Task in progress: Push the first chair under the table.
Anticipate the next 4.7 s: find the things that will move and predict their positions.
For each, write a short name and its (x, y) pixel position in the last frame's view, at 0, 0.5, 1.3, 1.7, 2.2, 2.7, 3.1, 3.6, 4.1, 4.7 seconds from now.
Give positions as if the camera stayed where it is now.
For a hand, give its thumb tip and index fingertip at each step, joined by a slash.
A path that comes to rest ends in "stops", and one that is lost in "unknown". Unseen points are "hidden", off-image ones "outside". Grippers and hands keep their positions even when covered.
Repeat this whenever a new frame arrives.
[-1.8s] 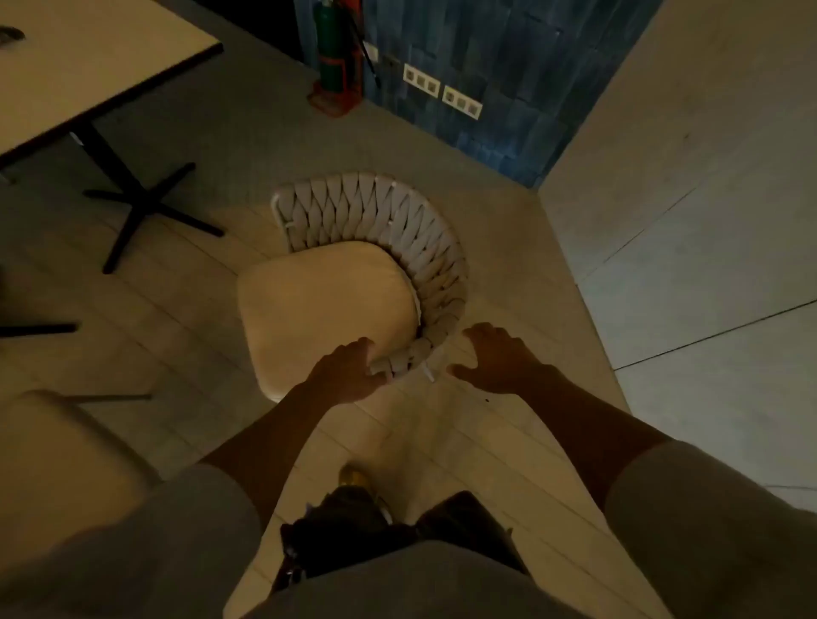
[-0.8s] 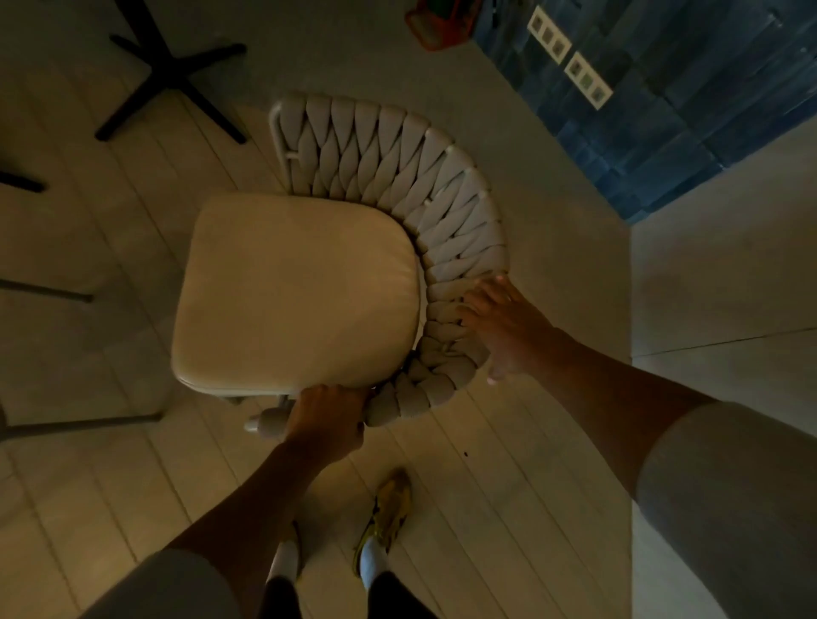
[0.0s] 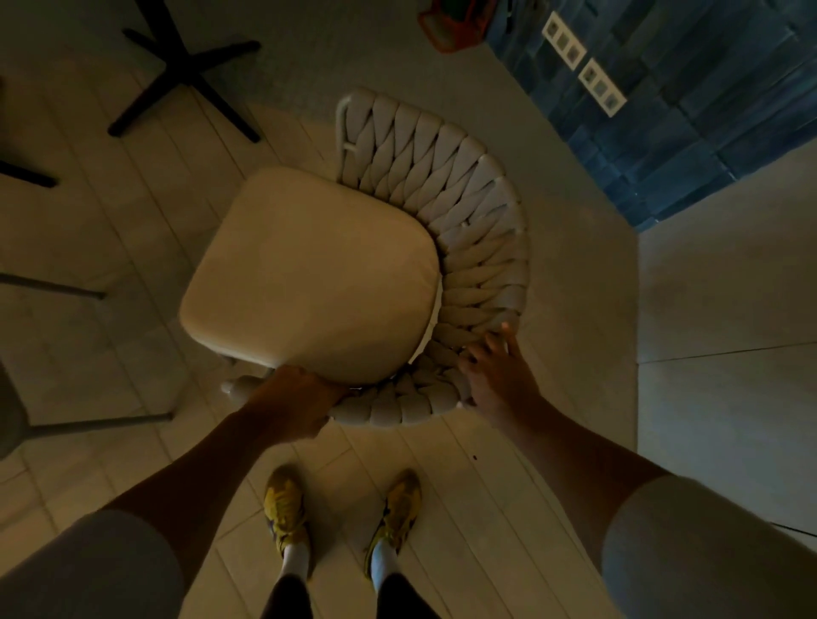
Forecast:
woven-back chair with beige seat: (357, 268) (319, 287) (319, 290) (339, 301) (323, 306) (322, 310) (328, 311) (320, 308) (316, 286) (324, 272)
left hand: (328, 412)/(354, 391) (218, 411)/(258, 395) (349, 437)/(339, 422) (318, 451)/(331, 427) (183, 395)/(214, 372) (154, 333)/(113, 307) (165, 342)/(128, 338) (181, 380)/(132, 381) (210, 372)/(165, 380) (227, 356)/(182, 368)
right hand: (460, 404)/(461, 357) (356, 456)/(369, 407) (454, 389)/(451, 320) (451, 424)/(461, 358) (340, 455)/(361, 415) (450, 350)/(499, 346) (459, 346)/(481, 365) (462, 308)/(486, 319) (457, 251)/(483, 257) (459, 227)/(486, 231)

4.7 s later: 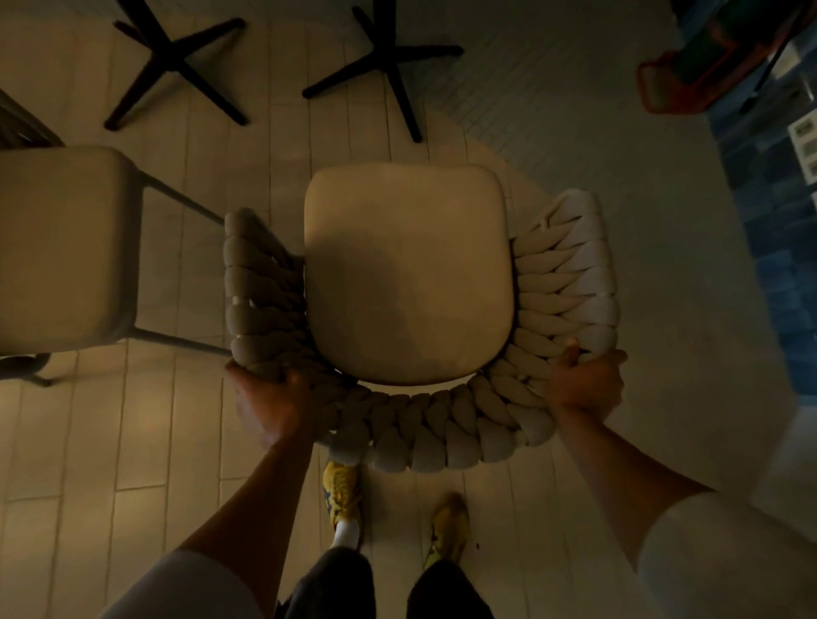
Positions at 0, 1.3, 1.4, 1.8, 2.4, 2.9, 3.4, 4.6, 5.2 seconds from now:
woven-back chair with beige seat: (415, 313) (416, 284) (415, 279) (411, 255) (404, 213) (401, 178) (400, 158) (402, 114) (404, 92)
left hand: (289, 368)/(248, 361) (415, 391)/(372, 393) (416, 381)/(375, 381) (422, 349)/(383, 344) (406, 279)/(366, 289) (400, 227)/(355, 241) (396, 193)/(350, 207) (400, 127)/(364, 149) (405, 99)/(369, 120)
right hand: (577, 343)/(607, 360) (475, 377)/(494, 393) (475, 368)/(492, 382) (470, 329)/(486, 343) (458, 265)/(472, 281) (452, 219)/(466, 233) (450, 191)/(464, 207) (454, 127)/(468, 145) (455, 101)/(469, 120)

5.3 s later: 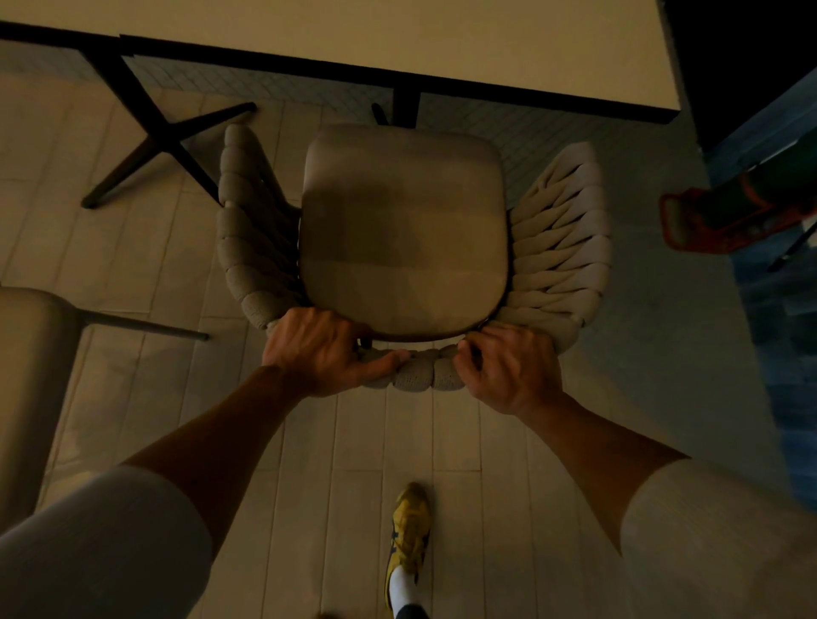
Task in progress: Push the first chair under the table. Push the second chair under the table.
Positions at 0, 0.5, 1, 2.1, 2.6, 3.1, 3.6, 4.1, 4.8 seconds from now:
woven-back chair with beige seat: (408, 258) (409, 252) (412, 250) (363, 288) stops
woven-back chair with beige seat: (25, 396) (25, 396) (25, 396) (25, 396) (25, 396) (25, 396) (25, 396) (25, 396) outside
left hand: (402, 348)/(356, 342) (399, 336)/(355, 341) (336, 390)/(332, 336) outside outside outside outside outside outside
right hand: (468, 338)/(483, 360) (466, 332)/(482, 355) (453, 346)/(469, 352) outside outside outside outside outside outside

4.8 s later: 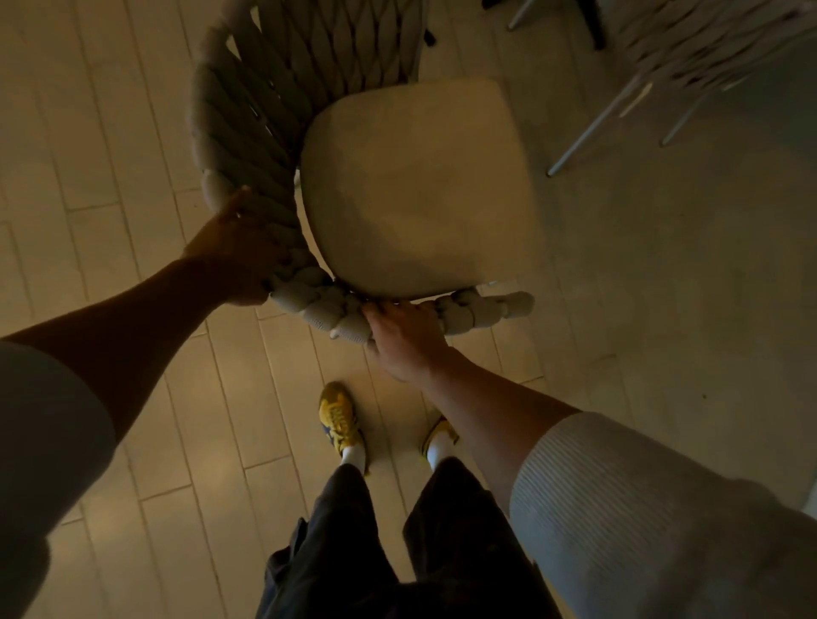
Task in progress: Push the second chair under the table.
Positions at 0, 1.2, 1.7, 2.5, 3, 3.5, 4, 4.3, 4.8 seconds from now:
woven-back chair with beige seat: (370, 185) (426, 225) (438, 265) (443, 276) (467, 276) (475, 265) (471, 241) (478, 244) (473, 237)
left hand: (269, 294)/(293, 266) (294, 278)/(316, 254) (320, 362)/(336, 331) (300, 333)/(326, 314) (406, 391)/(399, 358) (470, 416)/(458, 386) (499, 392)/(482, 369) (578, 424)/(526, 367) (534, 354)/(521, 379)
right hand: (366, 343)/(368, 308) (423, 417)/(441, 362) (393, 438)/(401, 388) (452, 444)/(442, 399) (563, 436)/(540, 397) (627, 411)/(588, 380) (644, 361)/(615, 338) (655, 377)/(648, 346) (649, 340)/(649, 333)

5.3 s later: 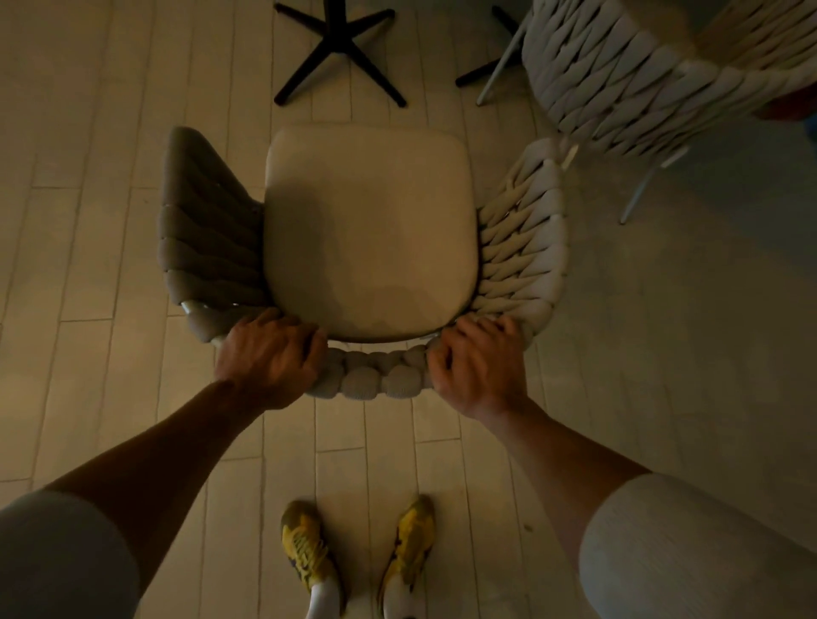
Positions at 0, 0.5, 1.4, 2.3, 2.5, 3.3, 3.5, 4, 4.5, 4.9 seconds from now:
woven-back chair with beige seat: (369, 258) (373, 236) (365, 191) (356, 110) (359, 99) (377, 32) (377, 16) (379, 16) (375, 13) (357, 14)
left hand: (322, 341)/(307, 346) (333, 307)/(315, 314) (327, 250)/(311, 253) (311, 125)/(292, 139) (315, 119)/(298, 115) (347, 27)/(327, 48) (350, 4)/(329, 31) outside/(331, 27) outside/(332, 33) (288, 21)/outside
right hand: (446, 341)/(452, 354) (449, 311)/(459, 330) (435, 241)/(446, 262) (412, 142)/(421, 161) (414, 124)/(423, 143) (436, 29)/(447, 63) outside/(441, 44) (439, 21)/(449, 38) (431, 26)/(440, 50) (364, 30)/(397, 18)

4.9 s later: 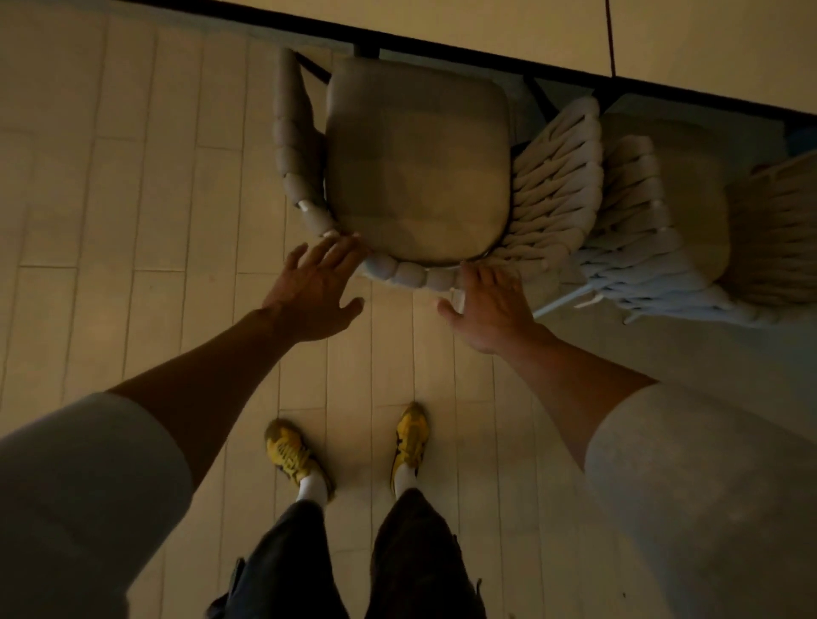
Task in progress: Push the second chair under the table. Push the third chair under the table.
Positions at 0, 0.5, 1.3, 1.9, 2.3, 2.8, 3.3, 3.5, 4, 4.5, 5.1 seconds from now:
left hand: (366, 298)/(364, 242) (197, 310)/(192, 240) (76, 68)/(101, 9) outside outside outside outside outside outside outside outside
right hand: (439, 297)/(468, 264) (346, 280)/(392, 227) (228, 85)/(295, 70) outside outside outside outside outside outside outside outside

